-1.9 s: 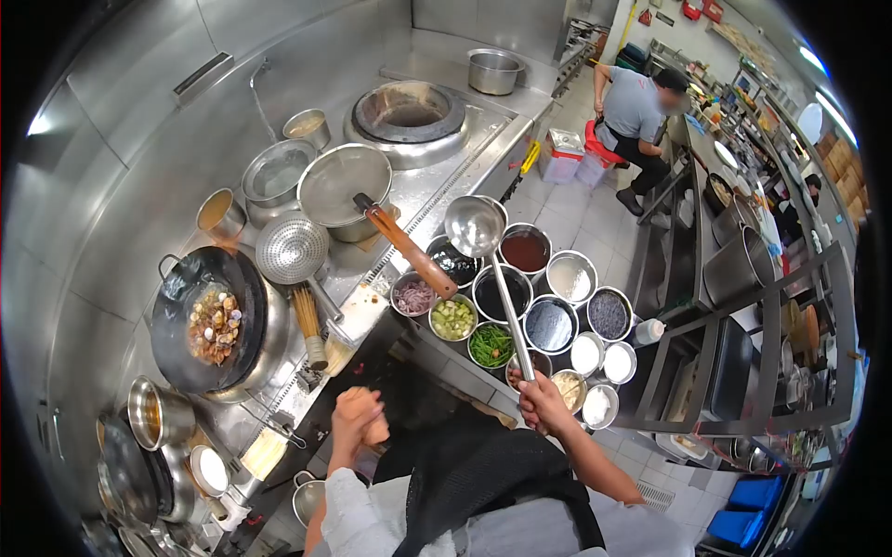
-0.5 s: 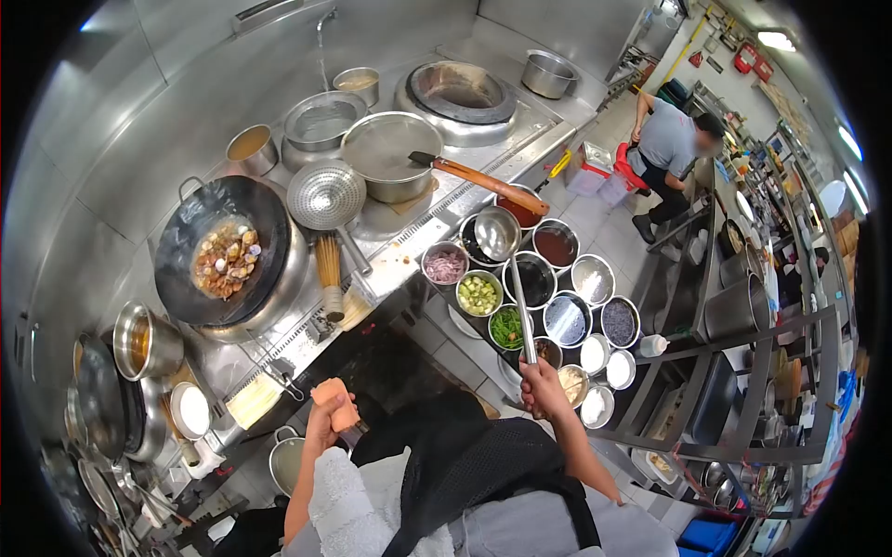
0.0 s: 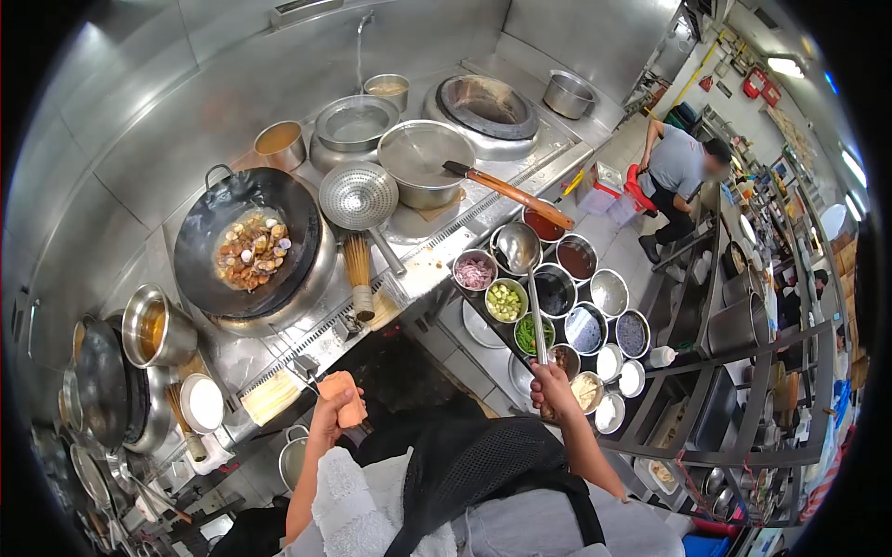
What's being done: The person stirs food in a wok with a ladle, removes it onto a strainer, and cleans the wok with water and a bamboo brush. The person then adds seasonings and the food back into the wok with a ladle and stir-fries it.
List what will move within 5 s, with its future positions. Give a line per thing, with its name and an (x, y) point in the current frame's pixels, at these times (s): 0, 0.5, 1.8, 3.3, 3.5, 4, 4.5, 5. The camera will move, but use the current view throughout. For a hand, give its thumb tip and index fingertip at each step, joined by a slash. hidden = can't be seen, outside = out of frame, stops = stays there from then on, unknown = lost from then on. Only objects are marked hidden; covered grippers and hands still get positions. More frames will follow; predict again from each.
long-handled steel ladle: (532, 292) (526, 289) (216, 236) (572, 334) (571, 333) (585, 324) (583, 327) (485, 271)
folded orange cloth: (343, 398) (334, 398) (219, 464) (405, 380) (401, 380) (400, 376) (393, 381) (356, 399)
left hand: (350, 388)/(348, 379) (339, 388)/(338, 378) (220, 460)/(215, 440) (413, 381)/(426, 360) (409, 381)/(422, 359) (407, 378)/(423, 356) (399, 383)/(414, 361) (362, 405)/(375, 375)
right hand: (534, 363)/(531, 364) (535, 363)/(524, 361) (290, 305)/(289, 301) (553, 413)/(556, 415) (556, 410)/(556, 404) (572, 411)/(566, 399) (566, 410)/(563, 400) (533, 387)/(516, 375)

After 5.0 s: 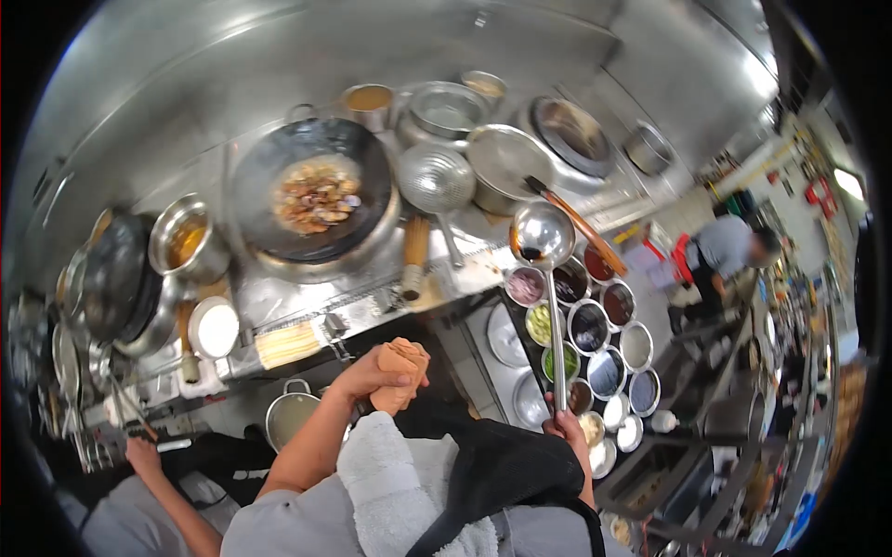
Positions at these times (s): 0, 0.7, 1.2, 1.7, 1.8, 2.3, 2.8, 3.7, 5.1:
long-handled steel ladle: (551, 290) (353, 180) (416, 221) (608, 350) (607, 364) (604, 374) (608, 355) (349, 98) (635, 386)
folded orange cloth: (400, 373) (274, 416) (237, 383) hidden hidden hidden hidden hidden (436, 438)
left hand: (408, 381)/(423, 356) (273, 416)/(282, 386) (241, 409)/(245, 362) (335, 506)/(344, 474) (355, 505)/(375, 472) (378, 530)/(402, 519) (320, 537)/(314, 528) (113, 533)/(98, 523) (480, 470)/(422, 486)
right hand: (561, 409)/(548, 395) (407, 269)/(407, 262) (474, 306)/(450, 300) (575, 440)/(576, 428) (572, 442)/(575, 437) (570, 439)/(571, 440) (582, 440)/(578, 427) (429, 252)/(421, 221) (582, 472)/(581, 457)

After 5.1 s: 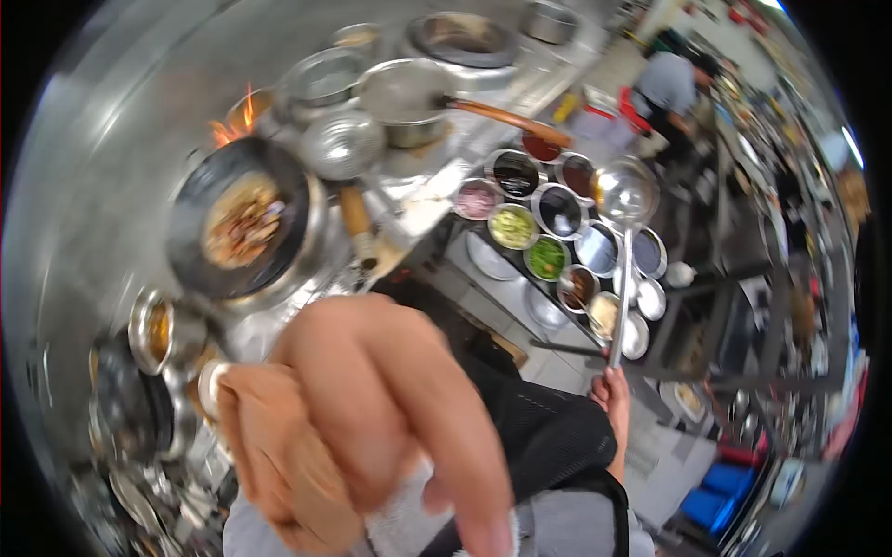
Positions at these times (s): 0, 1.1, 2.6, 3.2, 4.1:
long-handled steel ladle: (627, 253) (629, 291) (212, 124) (243, 203) (249, 204)
folded orange cloth: (282, 453) (377, 342) (259, 380) (268, 378) (286, 408)
left hand: (312, 490)/(319, 501) (378, 375)/(398, 344) (259, 387)/(272, 354) (260, 369)/(264, 348) (274, 403)/(276, 384)
right hand: (611, 365)/(604, 350) (606, 373)/(602, 362) (320, 236)/(309, 212) (327, 206)/(312, 192) (289, 212)/(286, 211)

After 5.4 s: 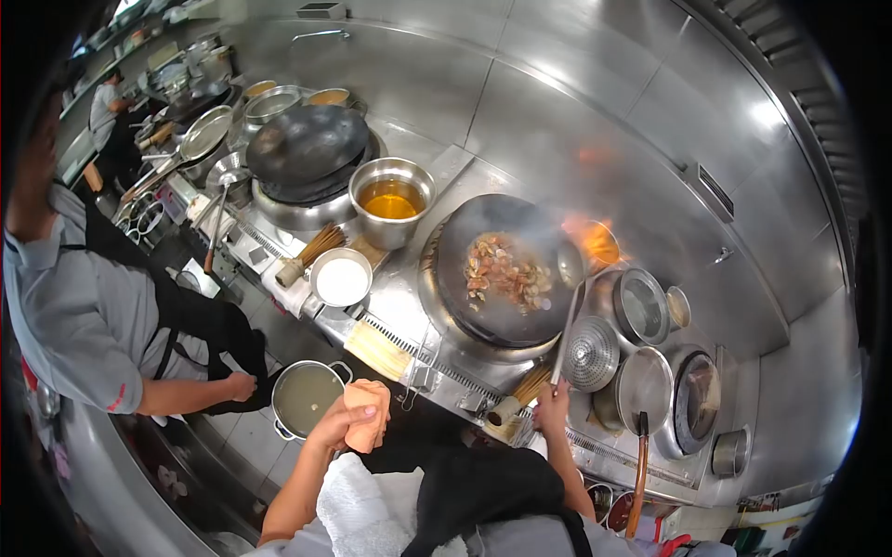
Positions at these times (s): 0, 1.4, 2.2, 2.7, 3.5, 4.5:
long-handled steel ladle: (574, 306) (541, 372) (534, 355) (529, 503) outside outside
folded orange cloth: (367, 414) (375, 384) (399, 411) (457, 548) outside outside
left hand: (373, 406)/(380, 392) (383, 380)/(401, 374) (412, 407)/(427, 401) (475, 549)/(481, 530) outside outside
right hand: (543, 381)/(550, 372) (570, 472)/(577, 452) (496, 438)/(497, 440) outside outside outside

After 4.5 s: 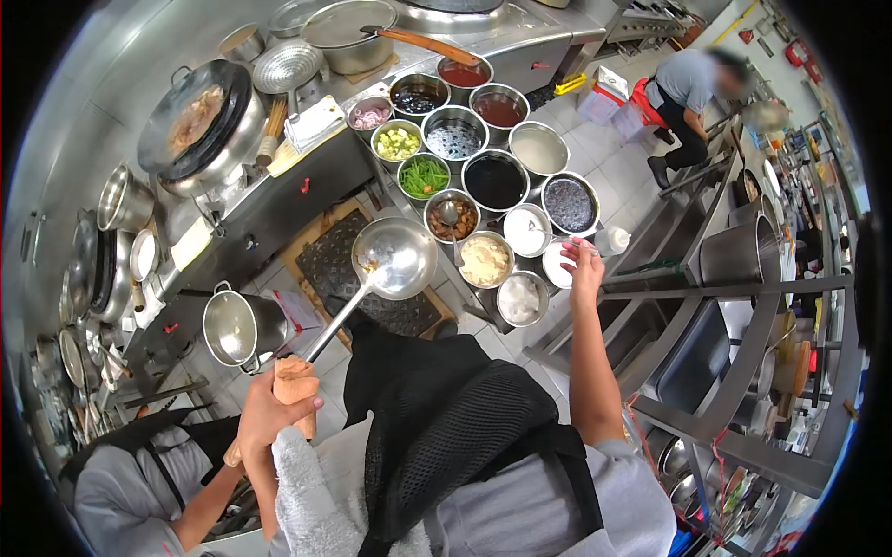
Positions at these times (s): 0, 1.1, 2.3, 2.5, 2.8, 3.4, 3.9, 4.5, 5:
long-handled steel ladle: (355, 301) (361, 334) (403, 354) (393, 360) (334, 328) (245, 312) (266, 298) (264, 310) (289, 308)
folded orange cloth: (295, 390) (310, 400) (339, 401) (328, 408) (288, 417) (250, 401) (273, 379) (274, 384) (283, 392)
squeeze bottle of dark sauce: (609, 242) (609, 242) (609, 242) (609, 242) (609, 242) (614, 245) (409, 255) (378, 299) (399, 309)
small metal seasoning spoon: (571, 259) (499, 264) (582, 317) (582, 298) (582, 273) hidden hidden hidden hidden
left hand: (321, 399)/(304, 368) (331, 409)/(315, 382) (357, 416)/(347, 389) (346, 424)/(337, 396) (311, 422)/(298, 395) (263, 398)/(250, 379) (287, 376)/(270, 358) (285, 383)/(269, 370) (299, 392)/(285, 373)
right hand: (585, 239)/(572, 236) (539, 256)/(526, 257) (600, 304)/(588, 300) (554, 278)/(548, 272) (570, 260)/(591, 249) (611, 230)/(630, 226) (401, 223)/(400, 207) (341, 286)/(361, 283) (367, 293)/(381, 281)

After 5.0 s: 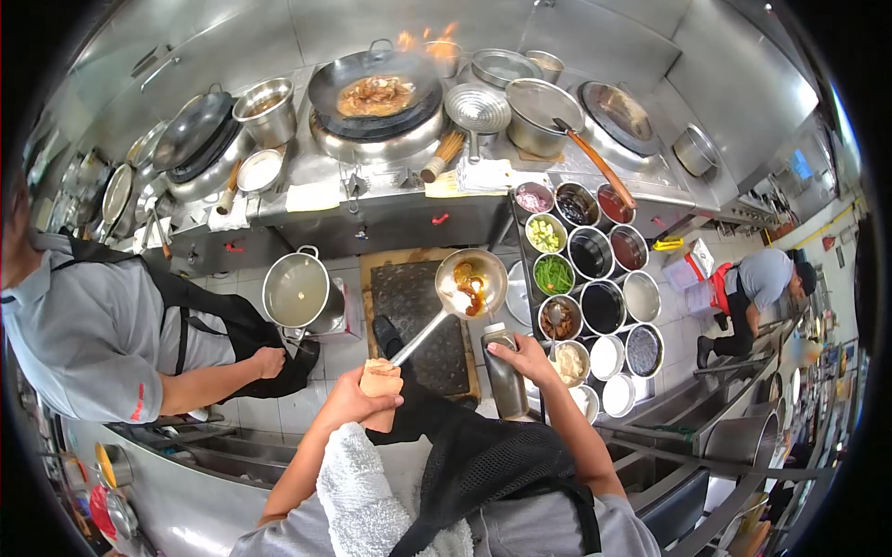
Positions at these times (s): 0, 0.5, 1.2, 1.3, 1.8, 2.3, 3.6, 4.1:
long-handled steel ladle: (435, 323) (494, 329) (447, 281) (437, 264) (397, 87) (388, 84) (388, 70) (414, 64)
folded orange cloth: (381, 387) (419, 396) (397, 355) (398, 337) (402, 143) (306, 186) (321, 288) hidden
squeeze bottle of dark sauce: (505, 372) (642, 379) (664, 395) (659, 391) (659, 391) hidden hidden hidden
left hand: (403, 396)/(389, 372) (442, 407)/(435, 382) (419, 357)/(408, 335) (420, 337)/(408, 319) (411, 130)/(409, 127) (312, 172)/(317, 175) (327, 279)/(323, 284) (311, 305)/(307, 307)
right hand: (492, 346)/(498, 342) (652, 374)/(664, 356) (667, 381)/(680, 386) (685, 378)/(697, 390) (389, 191)/(385, 193) (404, 128)/(408, 125) (414, 99)/(417, 102) (436, 97)/(439, 102)

